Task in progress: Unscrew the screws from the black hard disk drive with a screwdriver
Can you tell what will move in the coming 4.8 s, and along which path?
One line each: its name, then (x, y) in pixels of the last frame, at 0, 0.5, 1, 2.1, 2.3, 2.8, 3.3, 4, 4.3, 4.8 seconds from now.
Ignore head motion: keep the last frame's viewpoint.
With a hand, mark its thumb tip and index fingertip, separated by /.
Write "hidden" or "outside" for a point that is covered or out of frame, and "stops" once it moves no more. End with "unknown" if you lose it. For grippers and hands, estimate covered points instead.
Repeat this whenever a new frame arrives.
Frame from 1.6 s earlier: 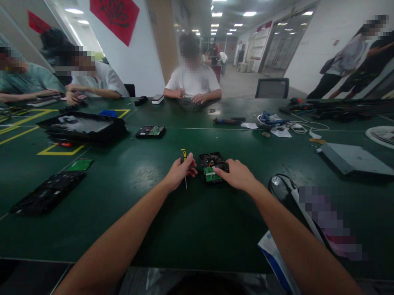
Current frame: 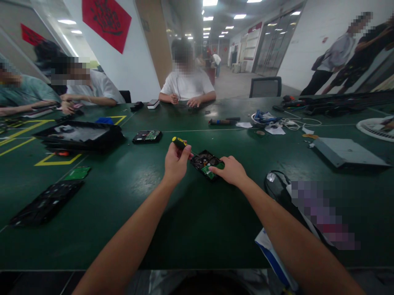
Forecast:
yellow and black screwdriver: (187, 150) (188, 157) (193, 158) (199, 150) (203, 145) (197, 149) (196, 151) (200, 148) stops
left hand: (190, 146)/(185, 142) (193, 157)/(178, 141) (195, 160)/(183, 143) (201, 137)/(203, 141) (206, 134)/(207, 138) (204, 139)/(203, 141) (204, 138)/(203, 141) (201, 138)/(205, 144) (205, 139)/(207, 144) (205, 139)/(206, 143)

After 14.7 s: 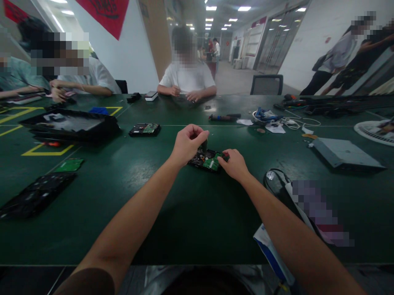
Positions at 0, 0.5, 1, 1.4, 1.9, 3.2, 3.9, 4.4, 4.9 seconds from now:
right hand: (219, 157)/(222, 153) (223, 156)/(223, 153) (213, 164)/(214, 163) (210, 171)/(212, 160) (211, 170)/(212, 160) (211, 169)/(212, 159) stops

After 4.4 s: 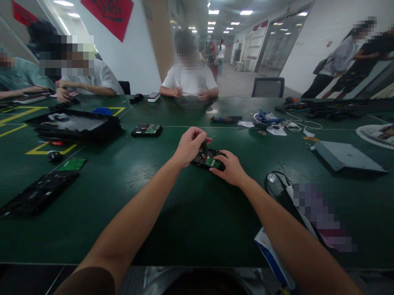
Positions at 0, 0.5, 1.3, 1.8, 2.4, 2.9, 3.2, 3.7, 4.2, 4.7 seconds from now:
left hand: (208, 132)/(204, 134) (208, 133)/(208, 138) (207, 133)/(206, 137) (207, 134)/(206, 135) (207, 134)/(211, 136) (210, 135)/(211, 139) (209, 135)/(212, 137) (207, 134)/(208, 138) (208, 135)/(211, 140) (207, 135)/(211, 139)
right hand: (212, 169)/(214, 158) (212, 169)/(213, 158) (212, 169)/(213, 158) (212, 169)/(213, 158) (212, 169)/(213, 158) (214, 163)/(218, 153) (216, 162)/(220, 153) (222, 158)/(220, 152) (228, 158)/(221, 151) (232, 159)/(226, 156)

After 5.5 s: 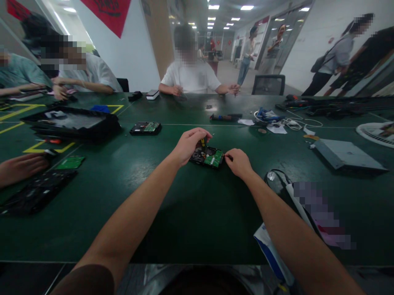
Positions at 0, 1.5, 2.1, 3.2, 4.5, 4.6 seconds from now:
right hand: (226, 156)/(225, 157) (237, 153)/(237, 154) (234, 157)/(232, 155) (236, 156)/(235, 155) (234, 153)/(233, 154) (234, 151)/(233, 152)

